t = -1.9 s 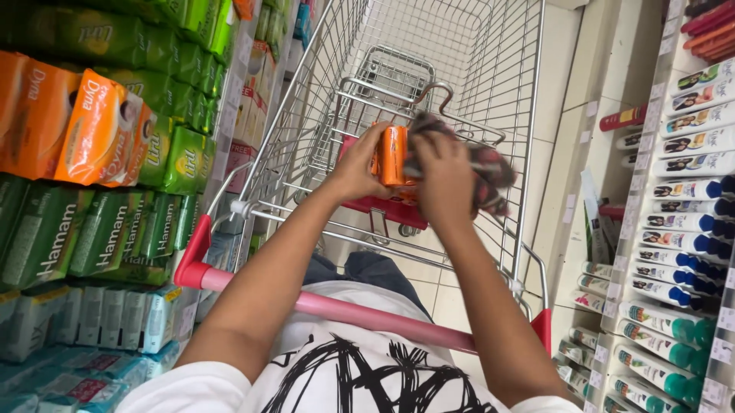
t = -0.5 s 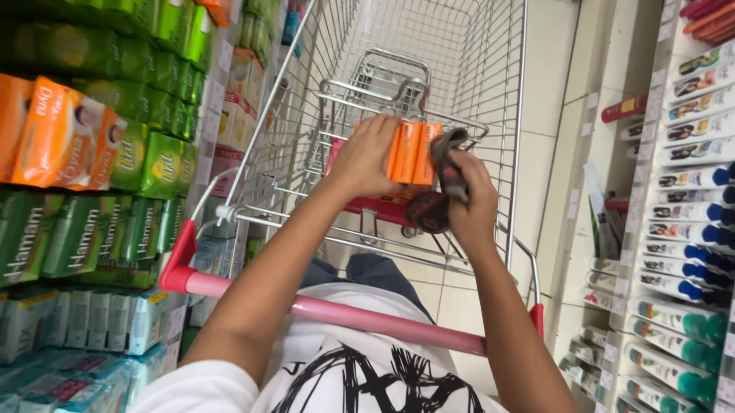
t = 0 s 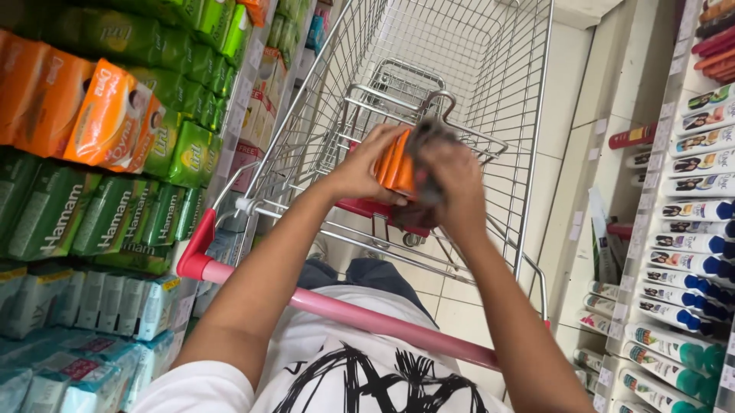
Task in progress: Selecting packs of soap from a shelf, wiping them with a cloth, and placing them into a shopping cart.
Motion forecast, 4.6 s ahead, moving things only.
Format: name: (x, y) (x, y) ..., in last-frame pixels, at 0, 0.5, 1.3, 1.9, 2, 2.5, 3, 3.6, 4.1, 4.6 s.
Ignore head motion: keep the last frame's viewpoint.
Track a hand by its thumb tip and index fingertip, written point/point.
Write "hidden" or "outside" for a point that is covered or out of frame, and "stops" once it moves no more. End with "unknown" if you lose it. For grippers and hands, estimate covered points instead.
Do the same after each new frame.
orange Godrej No.1 soap multipack: (397, 162) (412, 157) (406, 144) (407, 152) (402, 170) (415, 165) (419, 154) (404, 163) (406, 159) (399, 167)
dark patterned cloth: (426, 172) (440, 184) (443, 185) (417, 204) (424, 185) (438, 212) (439, 210) (433, 168) (433, 176) (432, 190)
left hand: (401, 207)/(411, 127) (402, 201)/(408, 121) (396, 201)/(393, 111) (400, 207)/(400, 119) (398, 211)/(402, 121) (407, 207)/(407, 118) (408, 229)/(433, 138) (406, 206)/(401, 123) (405, 200)/(402, 119) (407, 202)/(396, 111)
right hand: (437, 191)/(417, 157) (457, 174)/(450, 143) (417, 216)/(408, 186) (427, 213)/(408, 184) (430, 178)/(413, 143) (460, 193)/(455, 167) (451, 183)/(454, 165) (440, 170)/(427, 134) (446, 153)/(441, 123) (457, 185)/(453, 162)

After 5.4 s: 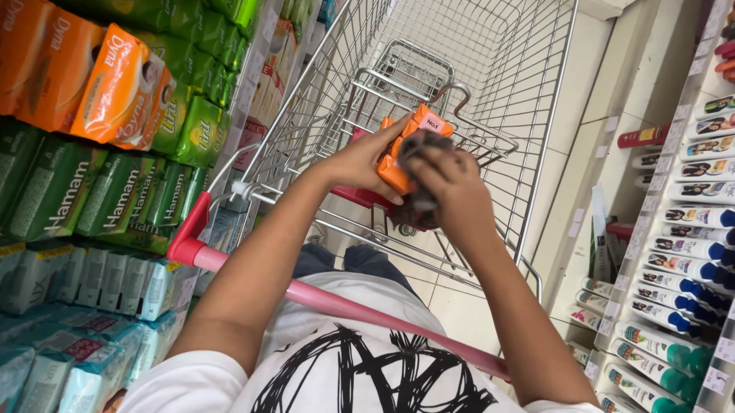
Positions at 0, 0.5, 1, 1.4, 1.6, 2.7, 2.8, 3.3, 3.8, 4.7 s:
orange Godrej No.1 soap multipack: (411, 145) (422, 139) (359, 178) (373, 220) (360, 264) outside outside outside outside hidden
dark patterned cloth: (419, 180) (424, 195) (412, 193) (448, 187) (448, 187) (448, 187) (448, 187) hidden hidden hidden
left hand: (396, 205)/(409, 111) (421, 187)/(401, 131) (349, 207)/(338, 149) (344, 276)/(335, 193) (327, 334)/(320, 234) outside outside outside/(47, 388) unknown
right hand: (433, 192)/(407, 163) (435, 182)/(448, 157) (420, 198)/(419, 158) (417, 252)/(410, 209) (405, 261)/(410, 203) outside outside/(220, 410) outside/(224, 346) outside unknown

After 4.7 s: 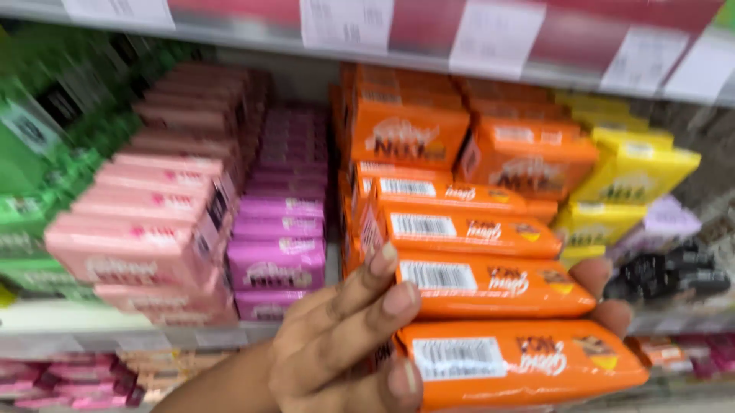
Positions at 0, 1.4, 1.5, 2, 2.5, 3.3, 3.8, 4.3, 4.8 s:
orange Godrej No.1 soap multipack: (494, 293) (433, 177) (431, 176) (429, 155) hidden hidden hidden hidden hidden
left hand: (399, 367)/(409, 357) (390, 239)/(396, 198) (391, 244)/(395, 201) (416, 307)/(438, 263) outside outside outside outside outside
right hand: (512, 363)/(584, 253) (425, 241)/(440, 206) (423, 240)/(439, 203) (445, 304)/(459, 268) outside outside outside outside outside

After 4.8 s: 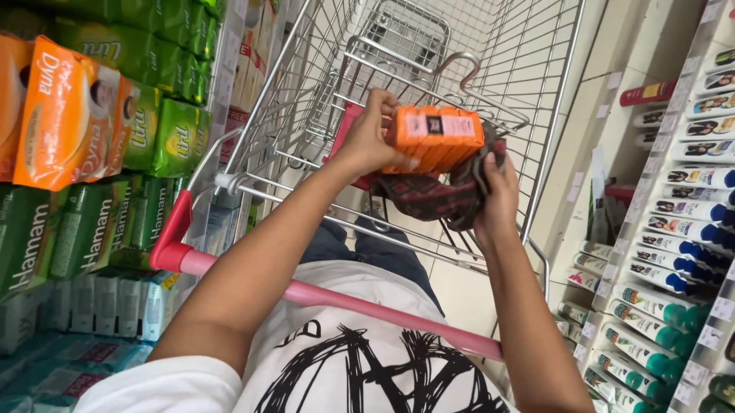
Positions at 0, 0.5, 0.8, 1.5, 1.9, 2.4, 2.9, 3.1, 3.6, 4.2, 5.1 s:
orange Godrej No.1 soap multipack: (435, 138) (429, 144) (447, 140) (411, 144) (404, 145) (406, 147) (409, 145) (413, 137) (396, 147) (388, 141) (415, 149)
dark patterned cloth: (442, 193) (440, 182) (415, 158) (421, 196) (418, 187) (425, 182) (424, 194) (426, 187) (421, 183) (420, 149) (425, 196)
left hand: (414, 164)/(397, 103) (403, 173)/(406, 129) (401, 169)/(406, 130) (390, 178)/(392, 108) (376, 181)/(386, 115) (378, 182)/(390, 117) (382, 177)/(388, 109) (400, 165)/(394, 112) (402, 159)/(377, 127) (375, 168)/(384, 118) (393, 157)/(397, 129)
right hand: (489, 156)/(478, 144) (461, 157)/(466, 130) (413, 166)/(407, 141) (457, 159)/(448, 155) (439, 145)/(449, 133) (432, 164)/(433, 135) (447, 163)/(449, 150) (458, 147)/(448, 142) (451, 150)/(441, 140) (414, 134)/(418, 117) (467, 152)/(456, 143)

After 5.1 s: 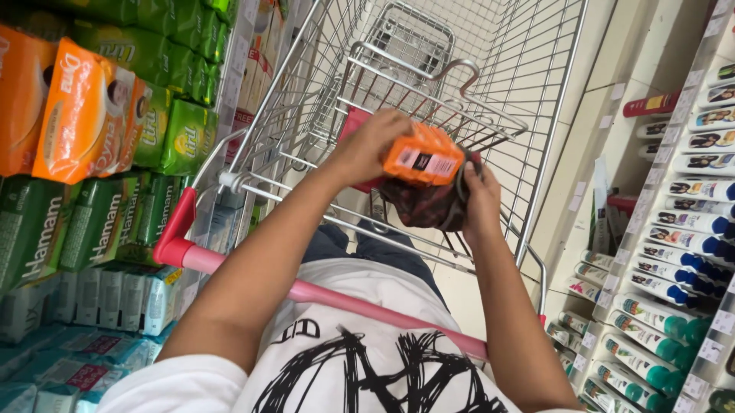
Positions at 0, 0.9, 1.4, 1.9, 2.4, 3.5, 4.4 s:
orange Godrej No.1 soap multipack: (423, 156) (409, 142) (419, 149) (401, 144) (418, 146) (414, 147) (391, 140)
dark patterned cloth: (431, 202) (449, 171) (431, 200) (452, 150) (441, 179) (431, 186) (460, 142)
left hand: (400, 163)/(405, 136) (377, 185)/(388, 114) (409, 149)/(394, 111) (386, 172)/(402, 120) (393, 174)/(400, 130) (396, 161)/(433, 135) (394, 172)/(408, 120)
right hand: (474, 160)/(463, 151) (402, 187)/(390, 163) (464, 153)/(452, 151) (420, 142)/(425, 124) (462, 149)/(465, 133) (469, 145)/(466, 135) (410, 149)/(411, 129)

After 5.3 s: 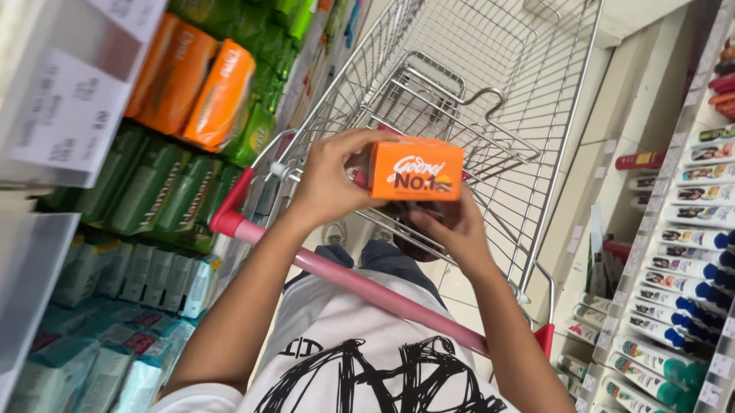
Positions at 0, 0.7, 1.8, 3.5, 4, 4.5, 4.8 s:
orange Godrej No.1 soap multipack: (416, 170) (445, 283) hidden hidden hidden hidden hidden
left hand: (391, 193)/(394, 138) (399, 356)/(394, 314) unknown
right hand: (416, 217)/(431, 186) (455, 292)/(491, 204) (330, 128)/outside unknown

